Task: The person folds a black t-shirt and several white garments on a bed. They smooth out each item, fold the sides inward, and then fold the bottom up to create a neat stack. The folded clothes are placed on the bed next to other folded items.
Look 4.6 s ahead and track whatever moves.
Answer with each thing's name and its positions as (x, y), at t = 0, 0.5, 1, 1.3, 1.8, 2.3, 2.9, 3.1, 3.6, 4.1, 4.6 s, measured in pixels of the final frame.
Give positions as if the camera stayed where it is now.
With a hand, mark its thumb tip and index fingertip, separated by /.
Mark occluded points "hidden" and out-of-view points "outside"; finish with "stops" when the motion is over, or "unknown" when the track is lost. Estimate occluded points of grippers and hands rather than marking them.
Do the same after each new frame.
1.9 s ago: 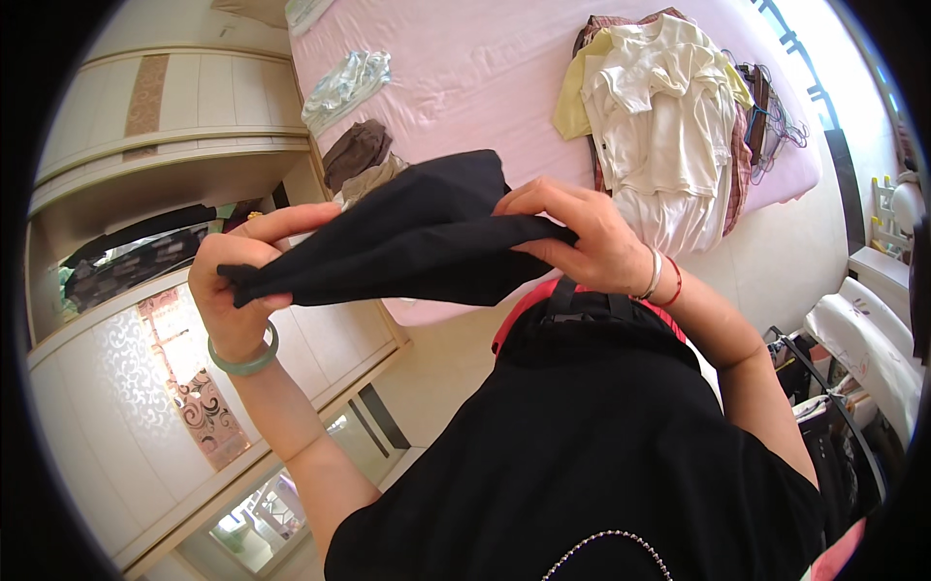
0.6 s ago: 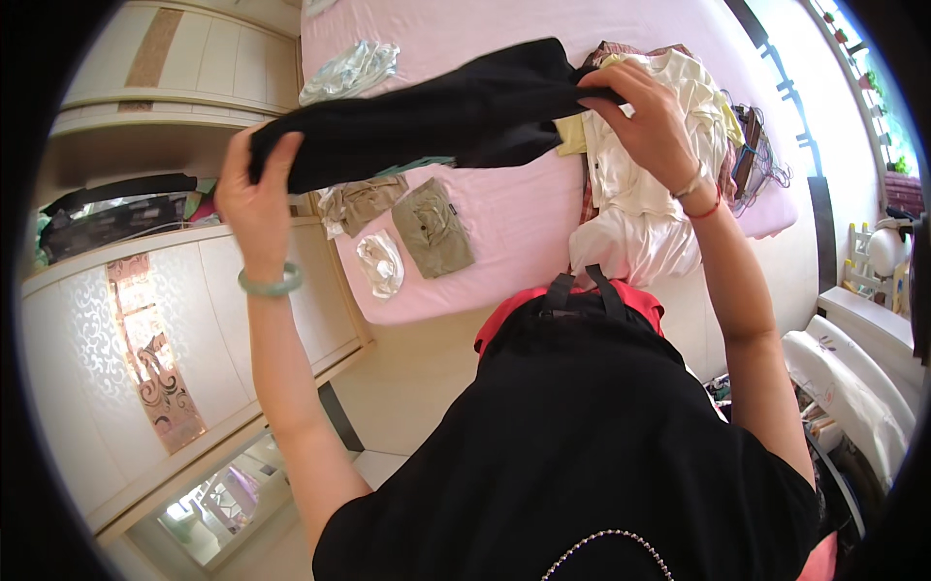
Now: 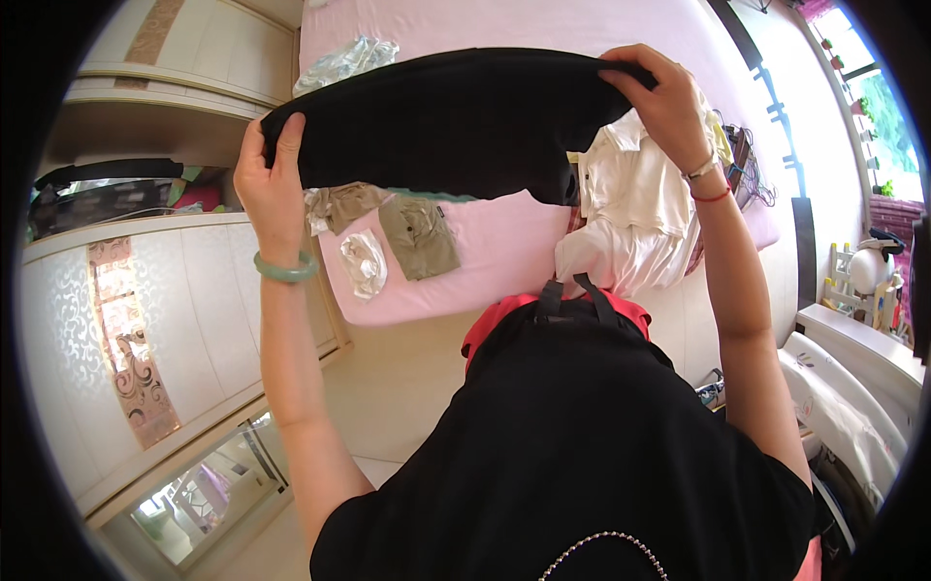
black t-shirt with teal print: (451, 123) (508, 170) (457, 112) (449, 83) (449, 74) (444, 143) (468, 79) (466, 96) (469, 216) (444, 84) (479, 145)
left hand: (305, 115)/(297, 111) (427, 269)/(431, 252) (324, 123)/(320, 115) (329, 109)/(325, 101) (256, 44)/(239, 24) (294, 103)/(304, 90) (316, 102)/(316, 91) (330, 114)/(327, 101) (365, 204)/(363, 192) (336, 83)/(338, 68) (447, 222)/(457, 208)
right hand: (613, 72)/(608, 58) (594, 198)/(588, 191) (606, 66)/(595, 56) (618, 57)/(609, 43) (655, 6)/outside (610, 75)/(606, 61) (612, 53)/(606, 42) (614, 78)/(611, 69) (610, 194)/(610, 186) (569, 37)/(562, 31) (577, 144)/(566, 140)

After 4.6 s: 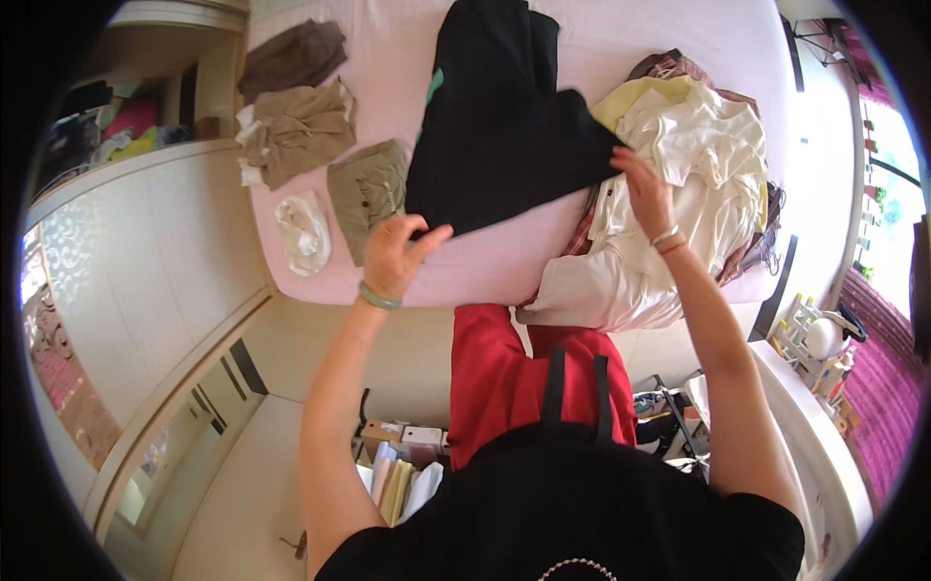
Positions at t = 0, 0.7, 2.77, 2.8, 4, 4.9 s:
black t-shirt with teal print: (495, 131) (508, 161) (501, 154) (499, 155) (506, 172) (509, 181)
left hand: (426, 243)/(446, 232) (469, 220)/(475, 216) (464, 35)/(458, 37) (465, 35)/(458, 35) (532, 240)/(536, 212) (552, 262)/(535, 226)
right hand: (627, 169)/(616, 158) (570, 153)/(569, 152) (549, 71)/(558, 72) (552, 73)/(561, 74) (575, 194)/(577, 182) (565, 226)/(573, 216)

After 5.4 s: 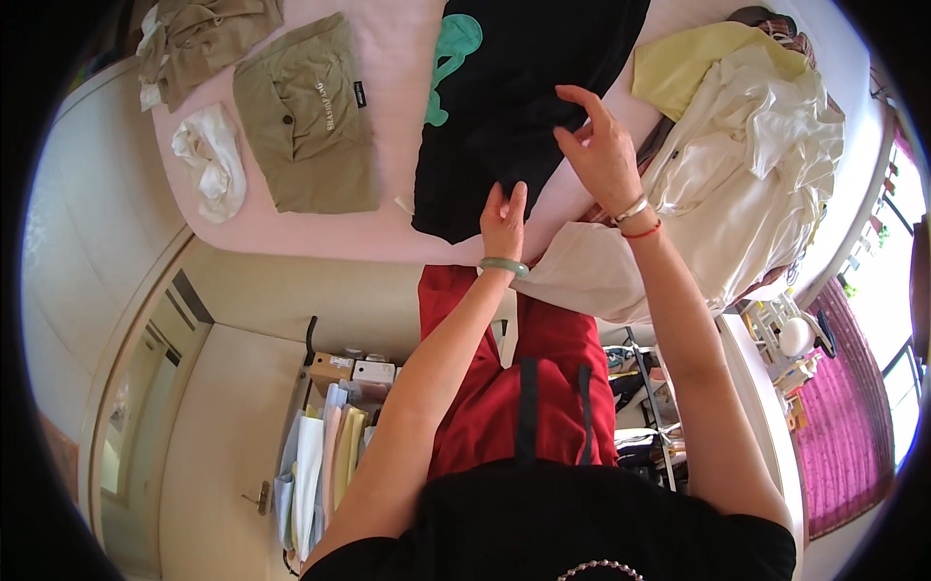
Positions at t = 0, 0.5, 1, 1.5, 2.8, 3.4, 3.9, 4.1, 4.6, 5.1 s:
left hand: (524, 186)/(521, 179) (500, 192)/(502, 176) (522, 187)/(522, 197) (523, 192)/(499, 178) (552, 222)/(557, 185) (543, 219)/(549, 199) (510, 197)/(507, 195) (504, 192)/(501, 195) (494, 161)/(510, 117) (424, 178)/(468, 164)
right hand: (557, 130)/(560, 91) (587, 141)/(578, 125) (574, 107)/(580, 97) (524, 89)/(521, 70) (606, 150)/(612, 132) (620, 131)/(622, 141) (559, 82)/(556, 75) (558, 135)/(551, 109) (520, 157)/(515, 104) (552, 185)/(517, 155)

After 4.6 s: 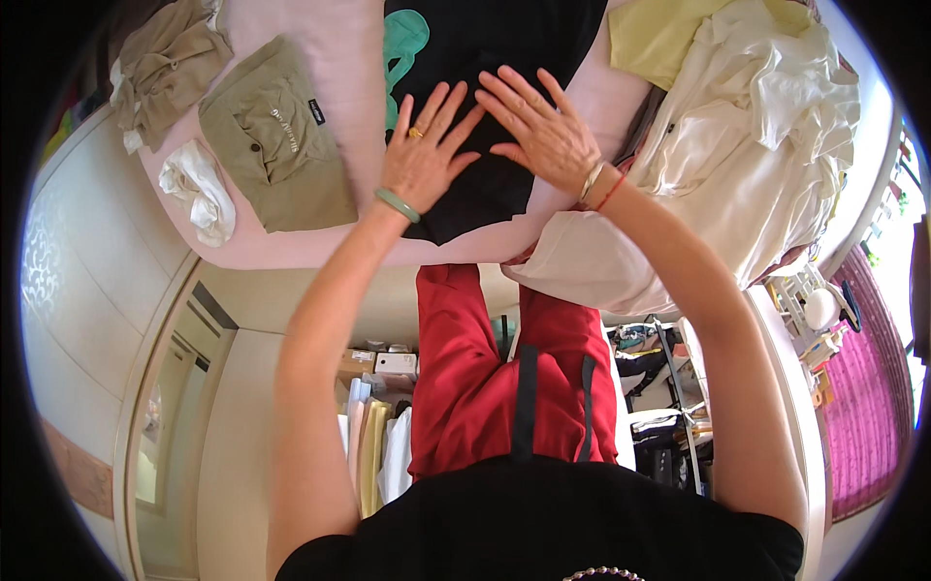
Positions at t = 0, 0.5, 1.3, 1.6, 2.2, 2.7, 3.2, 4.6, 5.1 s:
black t-shirt with teal print: (487, 80) (485, 80) (487, 39) (491, 48) (487, 45) (490, 40) (493, 35) (485, 18) (483, 26)
left hand: (474, 155)/(482, 107) (403, 182)/(445, 162) (402, 87)/(389, 112) (397, 112)/(389, 129) (448, 117)/(467, 69) (416, 151)/(454, 106) (396, 142)/(435, 101) (435, 96)/(423, 53) (452, 91)/(439, 35)
right hand: (499, 149)/(484, 93) (540, 173)/(495, 147) (551, 93)/(564, 122) (554, 116)/(561, 141) (478, 143)/(473, 78) (519, 164)/(497, 104) (555, 155)/(529, 115) (532, 79)/(547, 29) unknown

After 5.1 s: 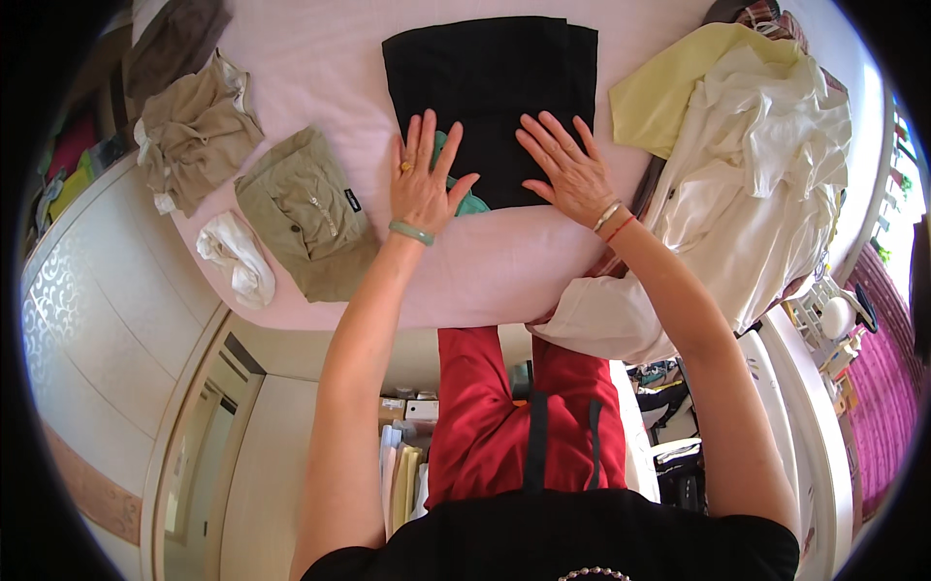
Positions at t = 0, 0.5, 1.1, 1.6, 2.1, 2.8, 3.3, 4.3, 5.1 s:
black t-shirt with teal print: (495, 110) (495, 113) (492, 112) (490, 105) (490, 101) (489, 105) (490, 104) (435, 150) (310, 226)
left hand: (471, 174)/(456, 124) (438, 214)/(460, 173) (402, 108)/(384, 90) (463, 124)/(456, 86) (477, 118)/(471, 75) (394, 94)/(360, 91) (412, 100)/(368, 93) (348, 178)/(354, 171) (351, 271)/(304, 271)

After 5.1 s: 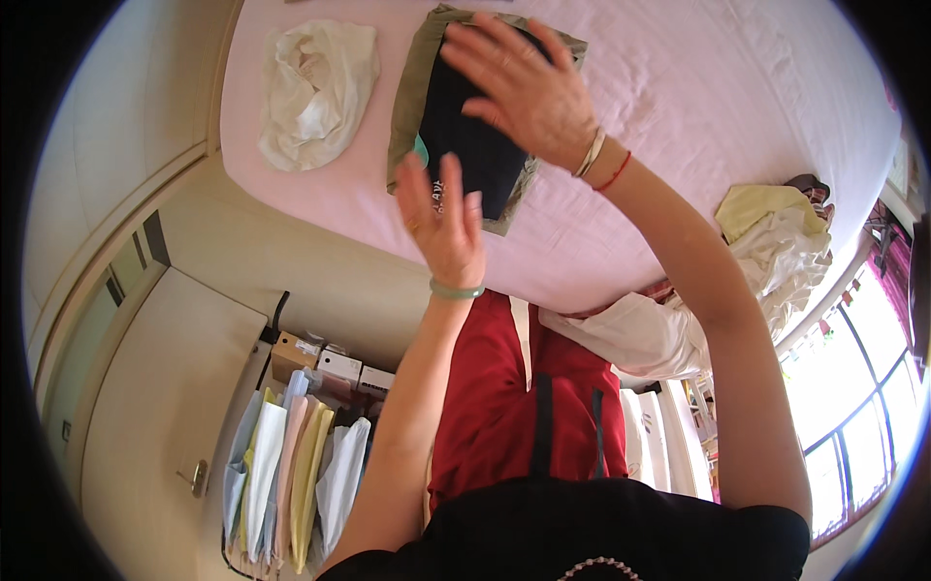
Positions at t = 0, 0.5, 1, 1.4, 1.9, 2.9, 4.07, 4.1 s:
white long-sleeved top: (781, 261) (781, 261) (781, 261) (781, 261) (781, 261) (782, 312) (758, 283) (758, 283)
left hand: (480, 192)/(427, 159) (508, 159)/(462, 113) (483, 176)/(440, 128) (645, 209)/(633, 172) (755, 278)/(746, 255) (789, 241)/(779, 233) (705, 339)/(729, 331) (706, 342)/(728, 334)
right hand: (468, 105)/(455, 49) (468, 105)/(451, 55) (477, 93)/(471, 43) (675, 216)/(683, 176) (768, 289)/(779, 286) (762, 335)/(762, 332) (706, 346)/(714, 343) (707, 345)/(713, 342)

